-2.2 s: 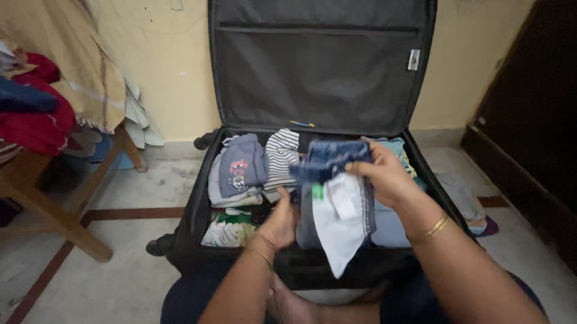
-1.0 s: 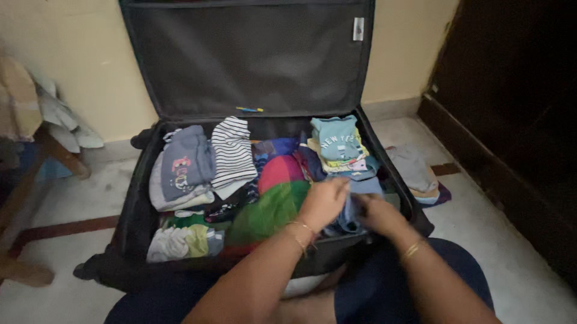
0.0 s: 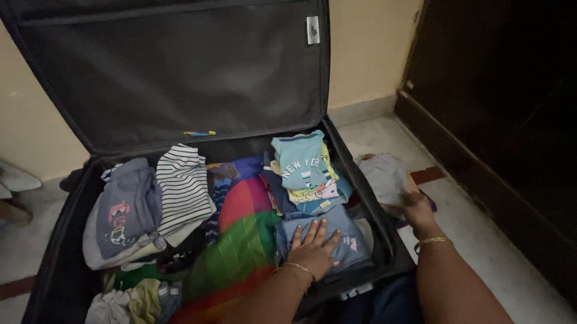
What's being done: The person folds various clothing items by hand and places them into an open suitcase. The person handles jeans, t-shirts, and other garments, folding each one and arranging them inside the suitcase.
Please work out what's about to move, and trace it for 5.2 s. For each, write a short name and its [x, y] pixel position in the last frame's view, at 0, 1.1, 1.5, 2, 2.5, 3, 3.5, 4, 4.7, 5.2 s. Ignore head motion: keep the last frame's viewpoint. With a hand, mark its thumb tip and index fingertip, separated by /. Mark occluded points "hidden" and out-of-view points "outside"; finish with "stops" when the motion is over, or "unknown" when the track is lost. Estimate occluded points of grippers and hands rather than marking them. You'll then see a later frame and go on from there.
light grey baby pants: [386, 178] outside [255, 323] [255, 265] [266, 305] [276, 301] [280, 301] [322, 279] [291, 278] [238, 284]
left hand: [338, 261]/[339, 231] [229, 242]/[229, 233] [261, 306]/[254, 286] [248, 290]/[233, 270] [262, 295]/[244, 274] [259, 279]/[250, 266] [283, 263]/[273, 253] [315, 280]/[312, 274] [311, 299]/[314, 313] [207, 252]/[209, 244]
right hand: [394, 208]/[400, 199] [233, 314]/[227, 285] [263, 296]/[255, 282] [288, 243]/[288, 229] [261, 277]/[260, 250] [263, 274]/[277, 260] [277, 262]/[269, 265] [291, 236]/[273, 234] [246, 212]/[228, 202] [175, 287]/[157, 275]

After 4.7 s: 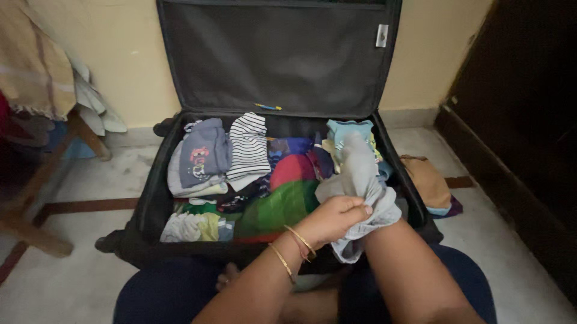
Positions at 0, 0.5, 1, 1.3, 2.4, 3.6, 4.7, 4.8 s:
light grey baby pants: [359, 193] [316, 195] [296, 198] [298, 200] [337, 205] [323, 205] [235, 155] [233, 157]
left hand: [369, 212]/[368, 225] [293, 174]/[295, 170] [229, 196]/[234, 199] [254, 176]/[260, 173] [308, 187]/[308, 193] [297, 187]/[303, 183] [163, 121]/[172, 117] [189, 124]/[195, 126]
right hand: [337, 141]/[325, 134] [286, 178]/[274, 170] [375, 166]/[369, 166] [370, 165]/[367, 158] [292, 158]/[283, 147] [282, 179]/[270, 167] [348, 135]/[348, 118] [330, 146]/[338, 131]

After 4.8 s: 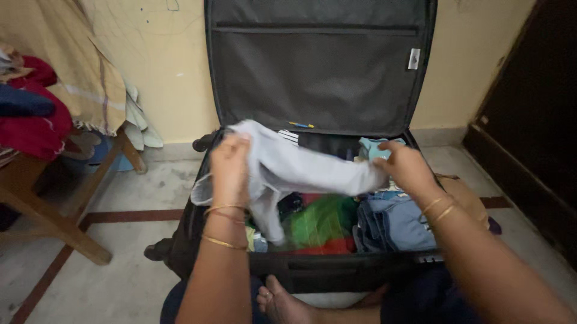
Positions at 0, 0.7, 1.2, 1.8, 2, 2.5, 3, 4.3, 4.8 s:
light grey baby pants: [284, 169] [320, 197] [319, 171] [329, 168] [329, 170] [333, 227] [306, 166] [280, 161] [280, 161]
left hand: [250, 137]/[254, 140] [322, 188]/[312, 174] [283, 139]/[276, 129] [275, 141]/[274, 125] [270, 164]/[307, 170] [298, 189]/[330, 201] [262, 204]/[277, 205] [418, 232]/[414, 212] [401, 241]/[400, 215]
right hand: [373, 160]/[379, 147] [347, 158]/[339, 150] [385, 128]/[387, 121] [337, 126]/[330, 106] [340, 122]/[335, 106] [334, 229]/[320, 209] [301, 141]/[306, 140] [480, 212]/[480, 206] [470, 213]/[467, 208]

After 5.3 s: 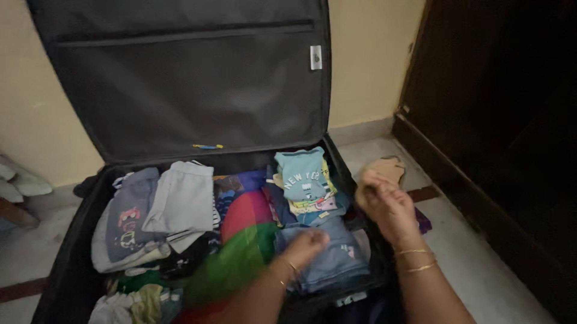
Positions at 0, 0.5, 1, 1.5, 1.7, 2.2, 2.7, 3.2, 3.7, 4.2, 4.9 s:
brown patterned pants: [380, 177] [229, 221] [243, 270] [263, 270] [272, 274] [266, 284] [308, 270] [322, 268] [333, 290] [280, 281] [261, 264]
left hand: [329, 240]/[324, 231] [221, 236]/[216, 217] [228, 270]/[230, 264] [243, 260]/[236, 251] [264, 267]/[256, 256] [254, 244]/[248, 241] [299, 272]/[296, 268] [306, 267]/[301, 266] outside [227, 241]/[238, 243] [235, 233]/[238, 231]
right hand: [379, 188]/[371, 181] [275, 229]/[263, 234] [262, 253]/[256, 241] [279, 245]/[290, 225] [273, 255]/[283, 220] [284, 259]/[272, 251] [285, 231]/[279, 216] [305, 236]/[296, 223] [310, 236]/[299, 225] [292, 255]/[278, 248] [306, 242]/[296, 246]

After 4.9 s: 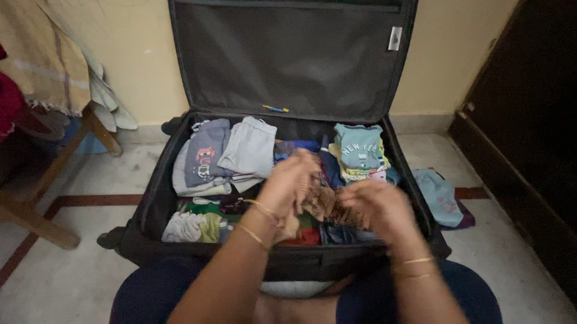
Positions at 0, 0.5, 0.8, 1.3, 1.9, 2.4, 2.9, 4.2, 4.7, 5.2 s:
brown patterned pants: [325, 202] [366, 204] [370, 217] [373, 226] [394, 212] [372, 211] [344, 190] [345, 203] [363, 213] [354, 192]
left hand: [311, 169]/[313, 169] [382, 214]/[378, 209] [390, 255]/[383, 252] [380, 229]/[376, 227] [377, 271]/[376, 259] [335, 204]/[341, 197] [257, 161]/[275, 161] [285, 181]/[280, 162] [325, 224]/[326, 211] [301, 179]/[295, 158]
right hand: [367, 191]/[358, 193] [347, 183]/[341, 178] [342, 191]/[335, 187] [352, 186]/[344, 180] [379, 155]/[370, 149] [358, 178]/[347, 171] [406, 191]/[392, 184] [363, 216]/[364, 193] [396, 178]/[401, 170] [410, 159]/[407, 154]

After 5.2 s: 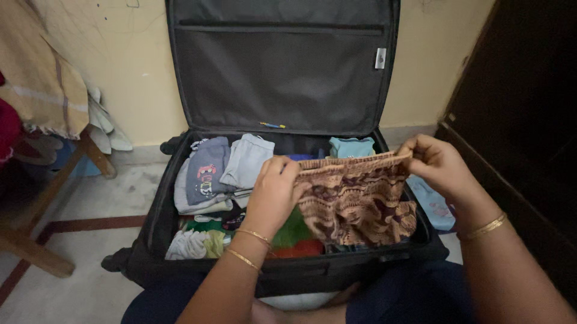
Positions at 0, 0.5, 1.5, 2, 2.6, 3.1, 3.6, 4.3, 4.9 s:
brown patterned pants: [353, 198] [345, 202] [309, 176] [292, 239] [224, 126] [214, 157] stops
light blue garment with pink print: [433, 205] [433, 205] [433, 205] [433, 205] [433, 205] [433, 205] [433, 205] [427, 194] [413, 166]
left hand: [306, 187]/[300, 167] [320, 173]/[329, 166] [289, 121]/[309, 126] [302, 228]/[310, 223] [202, 109]/[209, 100] [274, 182]/[273, 166] [376, 222]/[372, 198] [361, 236]/[360, 206] [349, 178]/[367, 185]
right hand: [404, 163]/[401, 159] [353, 150]/[356, 133] [351, 179]/[339, 167] [313, 245]/[298, 233] [304, 225]/[299, 224] [308, 224]/[305, 216] [433, 183]/[433, 176] [437, 207]/[436, 208] [419, 183]/[410, 185]

